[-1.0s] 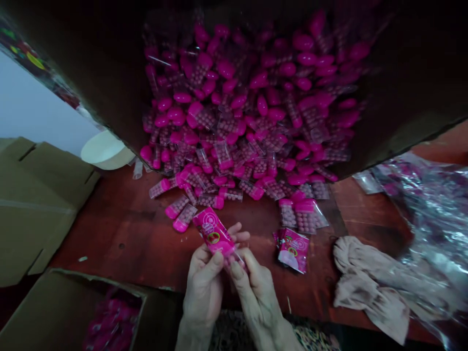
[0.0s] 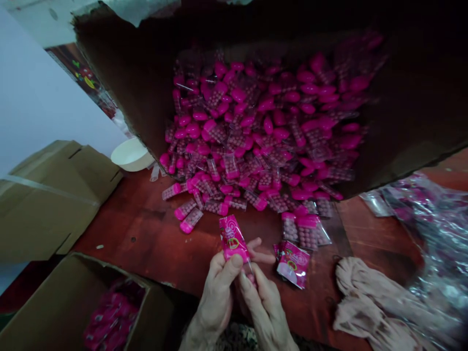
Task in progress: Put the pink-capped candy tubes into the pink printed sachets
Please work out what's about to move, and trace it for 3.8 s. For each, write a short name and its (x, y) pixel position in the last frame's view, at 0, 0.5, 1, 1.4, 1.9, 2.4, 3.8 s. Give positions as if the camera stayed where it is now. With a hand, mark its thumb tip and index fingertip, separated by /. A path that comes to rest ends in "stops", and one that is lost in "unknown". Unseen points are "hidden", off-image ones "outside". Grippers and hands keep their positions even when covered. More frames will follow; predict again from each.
pink printed sachet: (234, 240) (229, 241) (227, 255) (231, 244) (236, 250) (229, 247) (231, 257)
pink-capped candy tube: (246, 268) (239, 270) (240, 272) (241, 274) (248, 281) (243, 273) (245, 292)
left hand: (239, 254)/(258, 258) (223, 239)/(249, 241) (226, 252)/(251, 258) (228, 248)/(248, 247) (241, 262)/(258, 258) (238, 261)/(253, 258) (247, 271)/(257, 282)

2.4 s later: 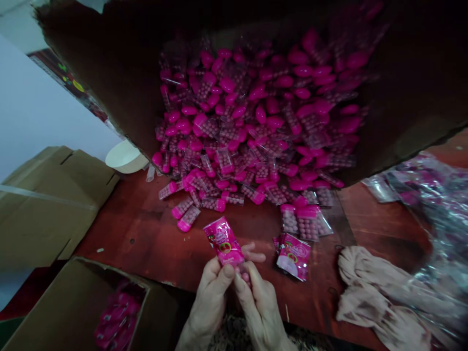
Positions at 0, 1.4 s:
pink printed sachet: (224, 243) (227, 253)
pink-capped candy tube: (239, 269) (243, 288)
left hand: (233, 258)/(249, 253) (242, 267)/(253, 278)
right hand: (237, 274)/(226, 274) (231, 280)/(226, 262)

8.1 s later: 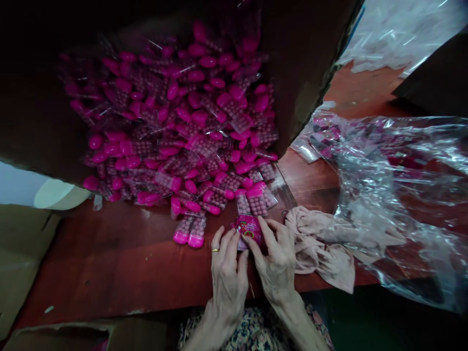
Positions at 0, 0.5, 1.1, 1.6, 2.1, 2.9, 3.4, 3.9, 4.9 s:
pink printed sachet: (248, 231) (245, 232) (239, 247) (242, 250) (234, 254) (218, 265) (203, 259) (209, 251) (195, 257)
left hand: (240, 249)/(241, 232) (238, 251)/(239, 232) (227, 237)/(228, 238) (228, 246)/(228, 244) (210, 238)/(219, 248) (202, 232)/(207, 260) (206, 225)/(217, 234) (200, 219)/(204, 222) unknown
right hand: (251, 233)/(256, 215) (252, 235)/(251, 219) (241, 246)/(244, 231) (249, 233)/(249, 248) (243, 241)/(239, 250) (213, 245)/(214, 267) unknown

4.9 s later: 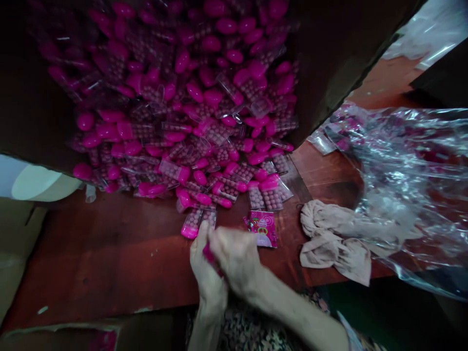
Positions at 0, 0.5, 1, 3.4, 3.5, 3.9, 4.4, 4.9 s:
pink printed sachet: (211, 255) (217, 250) (211, 245) (197, 252) (207, 257) (215, 256) (196, 237) (205, 241)
right hand: (213, 232)/(217, 252) (215, 213)/(225, 238) (217, 255)/(213, 246) (196, 250)/(200, 261) (200, 234)/(204, 249) (208, 221)/(223, 243) (219, 224)/(206, 231) (217, 235)/(217, 248)

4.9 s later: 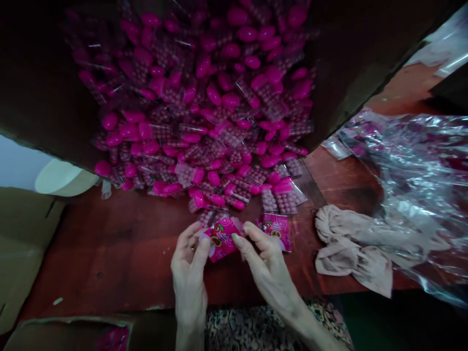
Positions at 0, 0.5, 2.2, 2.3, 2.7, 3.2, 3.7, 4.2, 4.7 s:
pink printed sachet: (222, 239) (223, 257) hidden (215, 264) (224, 257) (224, 272) (232, 247) (224, 248) (244, 238)
left hand: (206, 236)/(202, 224) (217, 240)/(213, 244) unknown
right hand: (235, 234)/(234, 247) (231, 240)/(227, 248) (208, 251)/(203, 269) (212, 244)/(210, 261) (213, 264)/(211, 244) (228, 264)/(220, 256) (234, 237)/(233, 247) (227, 238)/(223, 244) (252, 230)/(246, 232)

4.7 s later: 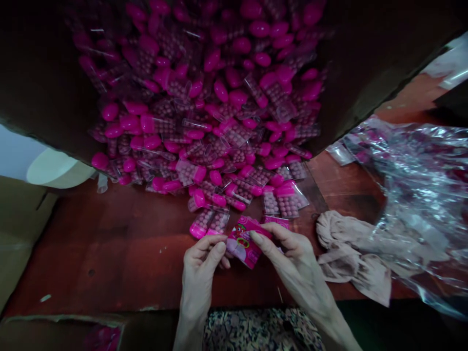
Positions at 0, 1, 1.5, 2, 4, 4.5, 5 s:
pink printed sachet: (246, 241) (311, 201) (331, 188) (332, 189) hidden (335, 218) (281, 257)
left hand: (223, 242)/(225, 241) (223, 237)/(225, 240) (221, 234)/(223, 237) (220, 233)/(223, 236) (221, 235)/(222, 238) (225, 241)/(225, 242) (276, 261)/(267, 239)

